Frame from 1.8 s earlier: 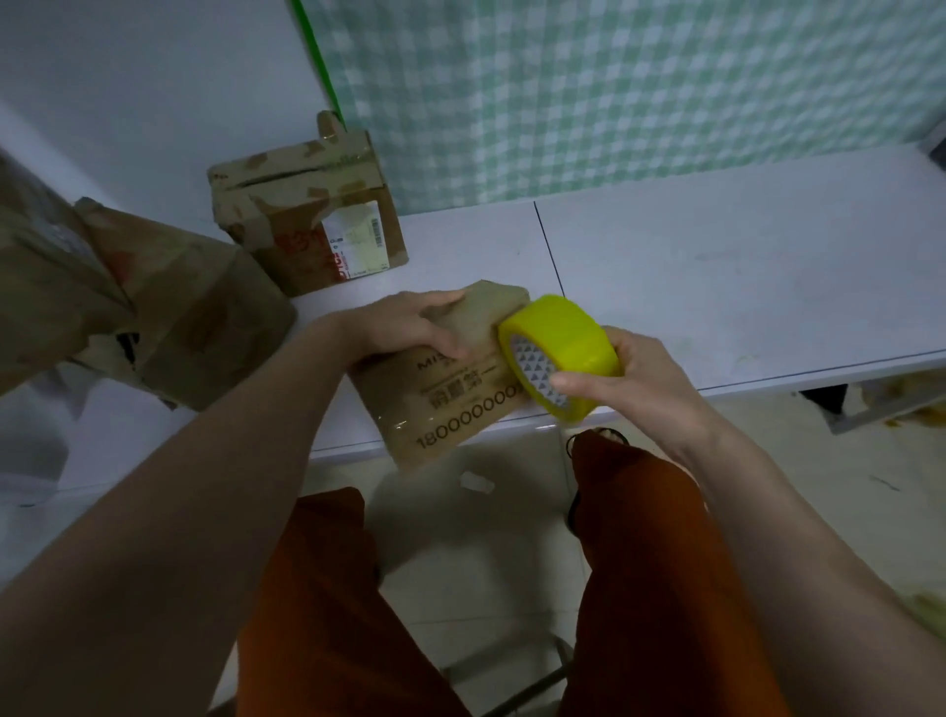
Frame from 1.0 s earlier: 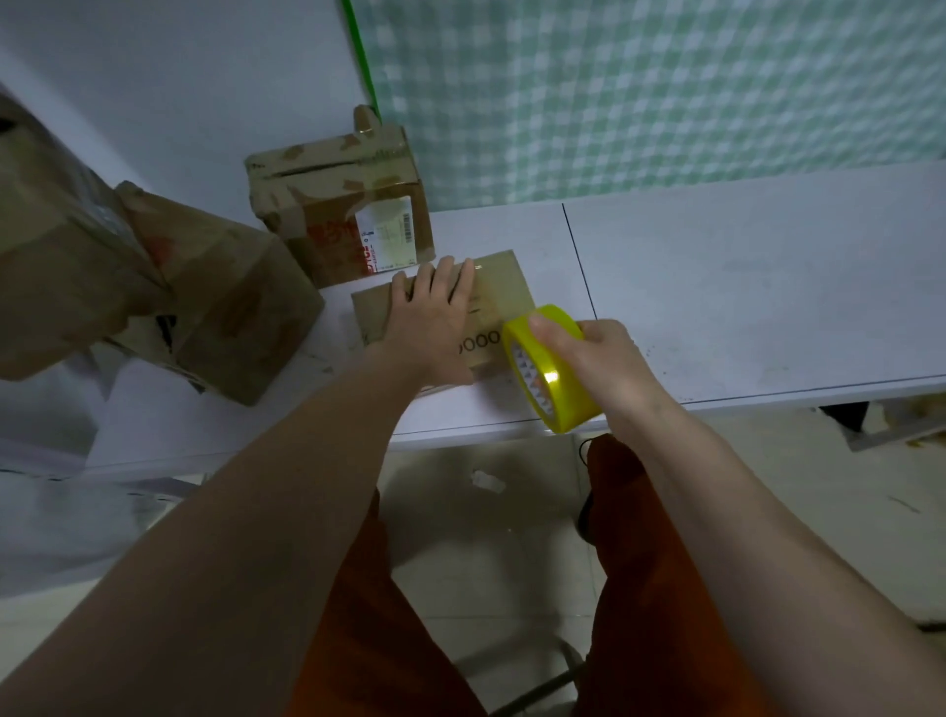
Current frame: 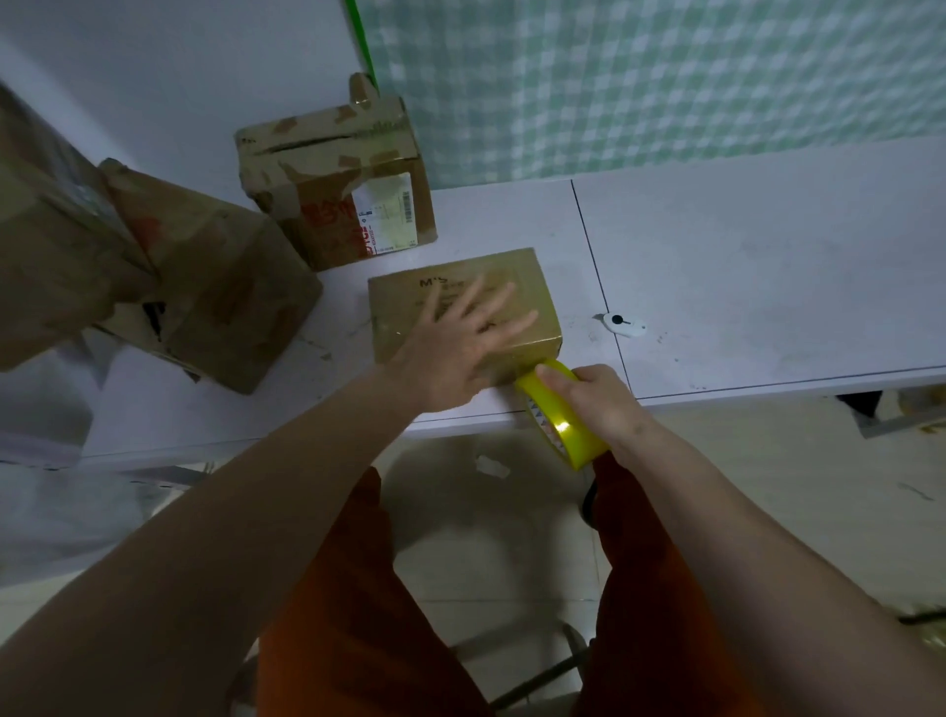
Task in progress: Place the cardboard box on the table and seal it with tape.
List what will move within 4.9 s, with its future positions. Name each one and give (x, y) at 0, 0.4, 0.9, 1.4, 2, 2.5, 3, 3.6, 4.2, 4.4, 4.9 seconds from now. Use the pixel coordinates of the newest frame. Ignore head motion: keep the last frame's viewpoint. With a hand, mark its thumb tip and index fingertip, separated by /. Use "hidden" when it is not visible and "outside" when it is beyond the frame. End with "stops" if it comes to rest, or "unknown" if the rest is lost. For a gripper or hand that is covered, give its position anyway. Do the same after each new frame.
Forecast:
cardboard box with black numbers: (464, 318) (473, 348) (463, 337) (462, 323) (465, 299) (469, 277) (469, 277) (492, 247) stops
yellow tape roll: (563, 414) (592, 373) (541, 285) (566, 415) (554, 401) (563, 364) (558, 363) (561, 370) (531, 360) stops
small white cutter: (624, 324) (624, 324) (624, 324) (624, 324) (624, 324) (624, 324) (623, 313) (544, 220) (546, 211) (573, 226) (551, 289)
left hand: (491, 379)/(531, 303) (496, 356)/(477, 278) (502, 386)/(469, 269) (517, 359)/(462, 251) (501, 337)/(474, 238) (547, 308)/(534, 323) (552, 320)/(526, 303) (563, 324)/(562, 311) (538, 302)/(535, 305) (540, 304)/(538, 303) (552, 312)/(549, 294)
right hand: (535, 364)/(551, 398) (582, 333)/(575, 352) (549, 240)/(546, 284) (574, 360)/(590, 409) (560, 363)/(570, 399) (570, 321)/(566, 351) (624, 324)/(630, 314) (544, 233)/(545, 214) (541, 229)/(542, 190) (572, 233)/(565, 220) (561, 300)/(548, 286)

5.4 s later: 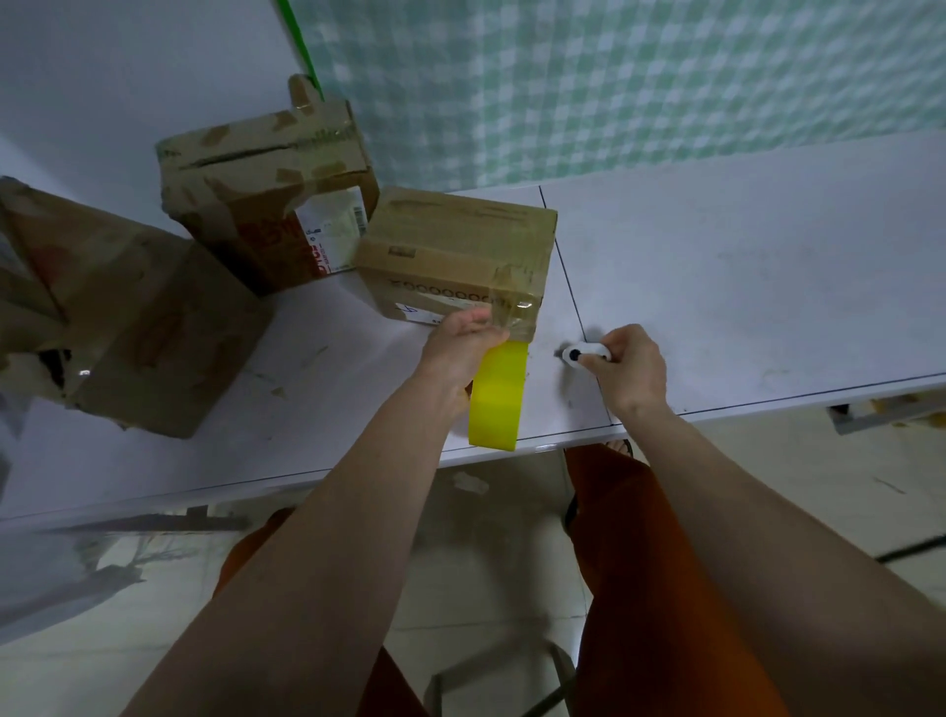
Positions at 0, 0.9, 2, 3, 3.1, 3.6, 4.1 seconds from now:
cardboard box with black numbers: (457, 262) (457, 262) (457, 262) (457, 262) (457, 262) (457, 262) (486, 303)
yellow tape roll: (497, 395) (485, 393) (434, 396) (404, 391) (401, 380) (391, 408) (391, 408)
left hand: (513, 335)/(499, 315) (477, 345)/(464, 312) (381, 365)/(391, 361) (387, 376)/(392, 370) (388, 381)/(394, 372) (415, 331)/(388, 295) (423, 271)/(398, 239)
right hand: (584, 349)/(604, 341) (524, 305)/(526, 259) (417, 372)/(422, 393) (435, 385)/(442, 367) (416, 397)/(418, 387) (569, 315)/(537, 339) (559, 273)/(586, 242)

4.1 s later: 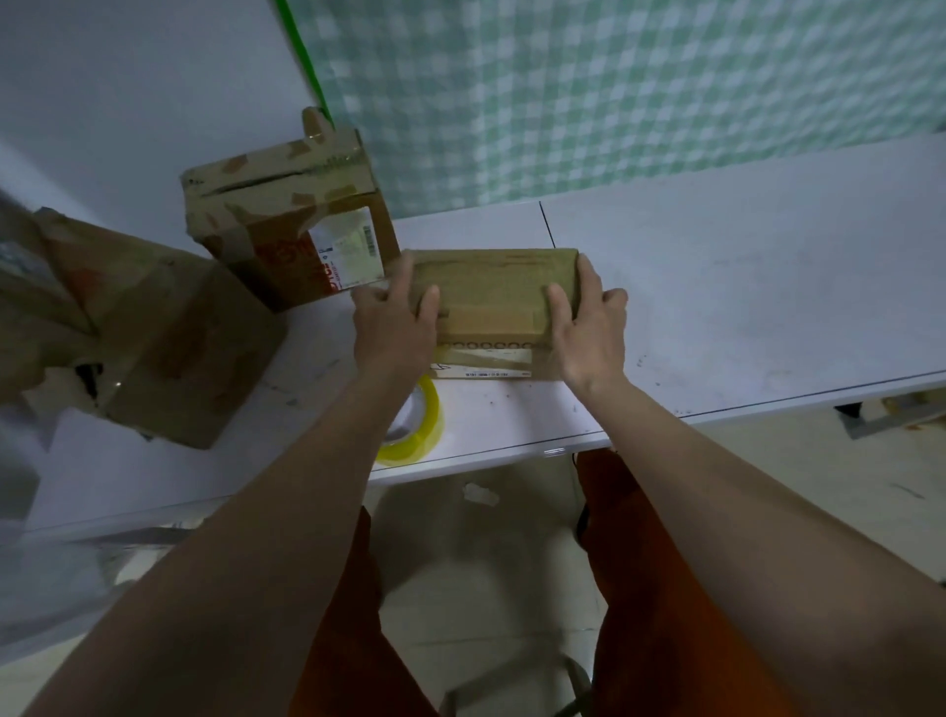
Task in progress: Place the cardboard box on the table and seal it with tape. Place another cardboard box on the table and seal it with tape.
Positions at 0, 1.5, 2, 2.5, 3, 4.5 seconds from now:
cardboard box with black numbers: (491, 312) (620, 422) (627, 369) (704, 354) (930, 229) hidden
left hand: (430, 283)/(406, 254) (570, 493)/(498, 325) (446, 274)/(523, 314) (630, 290)/(609, 316) (684, 269)/(681, 226) (256, 236)/(190, 197)
right hand: (559, 282)/(585, 252) (714, 223)/(664, 269) (793, 302)/(724, 283) (829, 372)/(755, 365) outside/(911, 275) (365, 203)/(381, 191)

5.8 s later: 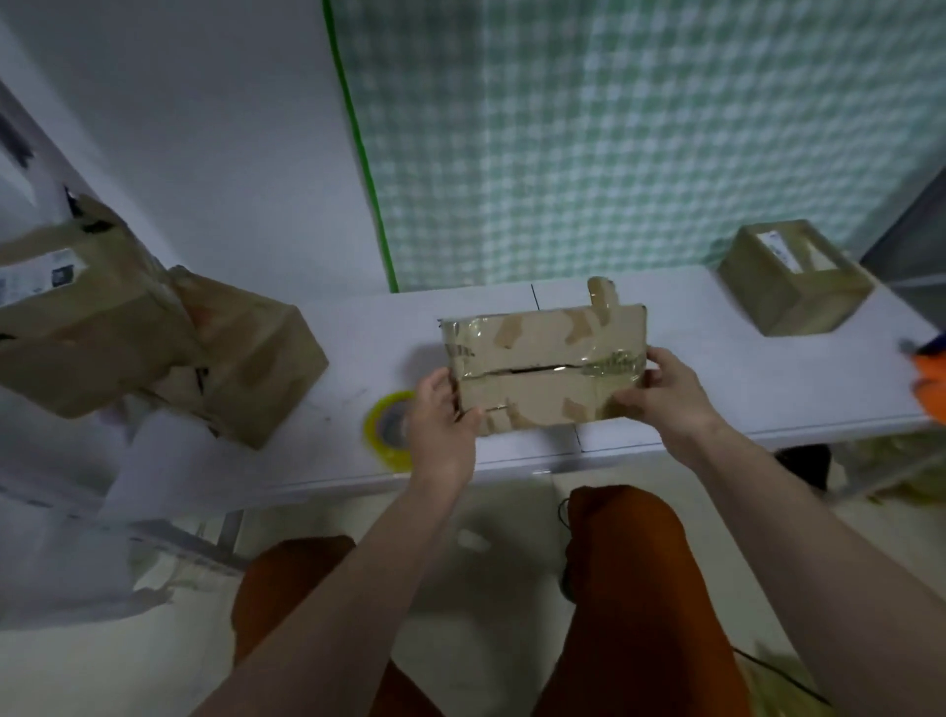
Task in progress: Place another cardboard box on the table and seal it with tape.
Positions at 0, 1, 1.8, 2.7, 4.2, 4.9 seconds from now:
cardboard box with red print: (545, 367) (563, 438) (547, 392) (545, 394) (543, 386) (542, 384)
left hand: (477, 418)/(453, 375) (522, 500)/(481, 471) (536, 459)/(539, 378) (589, 482)/(598, 395) (557, 417)/(571, 369) (389, 488)/(377, 448)
right hand: (621, 404)/(624, 357) (645, 483)/(654, 460) (617, 423)/(613, 397) (611, 412)/(620, 419) (589, 381)/(628, 394) (512, 489)/(507, 504)

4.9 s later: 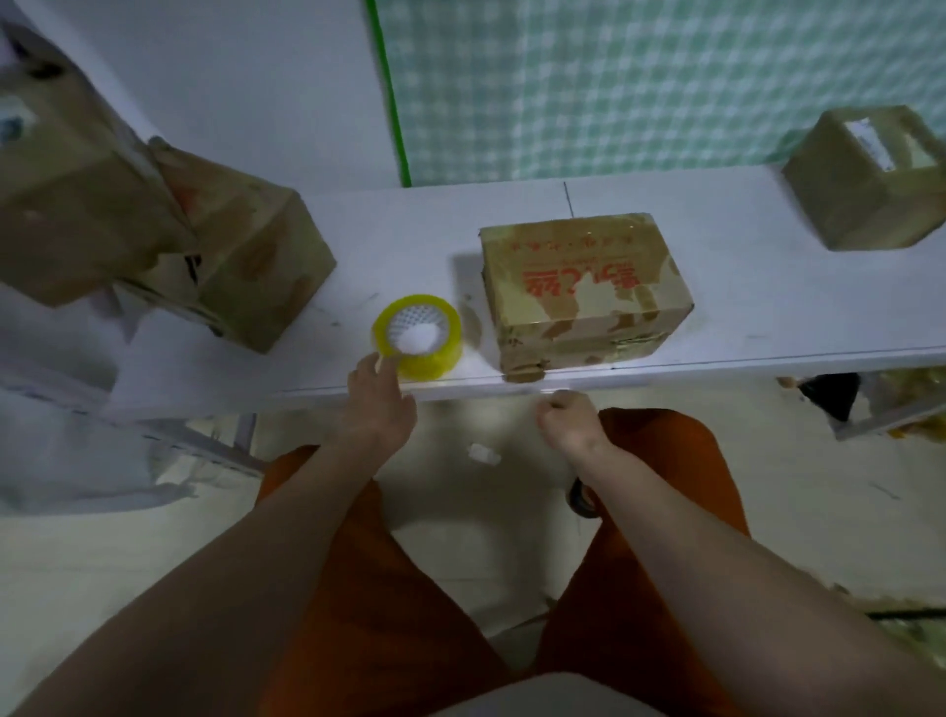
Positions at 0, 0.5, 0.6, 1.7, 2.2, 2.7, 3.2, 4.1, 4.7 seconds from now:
yellow tape roll: (418, 336) (420, 334) (421, 334) (515, 404) (634, 415) (661, 371) (673, 456) (658, 396) (650, 387)
cardboard box with red print: (582, 294) (582, 294) (582, 294) (582, 294) (582, 294) (582, 294) (582, 294) (584, 280) (594, 274)
left hand: (405, 397)/(392, 355) (424, 365)/(420, 313) (423, 362)/(420, 313) (540, 370)/(519, 325) (668, 334)/(659, 286) (673, 267)/(692, 274) (680, 271)/(684, 268) (638, 249)/(632, 250) (645, 299)/(656, 262)
right hand: (537, 404)/(532, 418) (460, 377)/(463, 326) (450, 359)/(457, 324) (545, 318)/(554, 326) (661, 318)/(677, 326) (669, 353)/(648, 375) (662, 427)/(664, 456) (643, 345)/(646, 382) (642, 334)/(640, 372)

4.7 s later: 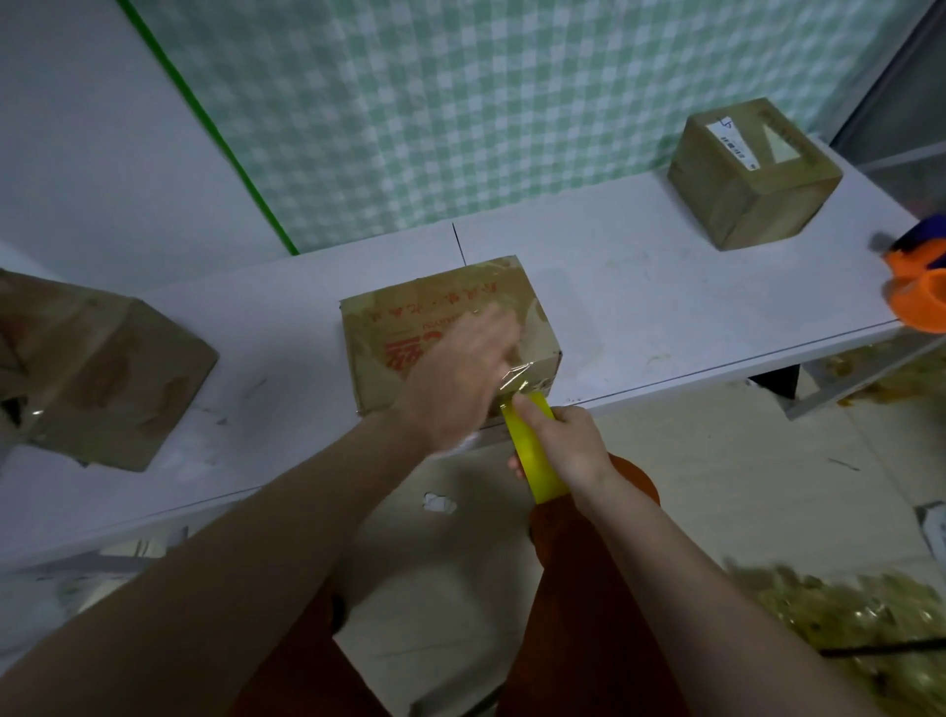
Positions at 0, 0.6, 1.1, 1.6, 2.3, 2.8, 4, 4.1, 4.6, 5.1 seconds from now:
yellow tape roll: (537, 446) (538, 443) (536, 443) (507, 431) (348, 333) (331, 287) (399, 398) (402, 398) (390, 401) (398, 410)
cardboard box with red print: (449, 342) (451, 341) (451, 341) (412, 345) (310, 376) (324, 361) (315, 352) stops
left hand: (506, 360)/(514, 316) (529, 366)/(519, 310) (510, 372)/(470, 308) (385, 398)/(317, 334) (340, 384)/(284, 298) (365, 355)/(300, 275) (357, 376)/(368, 307) (360, 363)/(369, 309) (353, 338)/(371, 297) (311, 442)/(238, 407)
right hand: (514, 394)/(520, 435) (521, 387)/(521, 432) (515, 387)/(535, 408) (495, 354)/(494, 356) (325, 285)/(359, 331) (304, 224)/(339, 272) (370, 346)/(398, 388) (374, 344)/(400, 389) (365, 350)/(395, 392) (364, 351)/(379, 365)

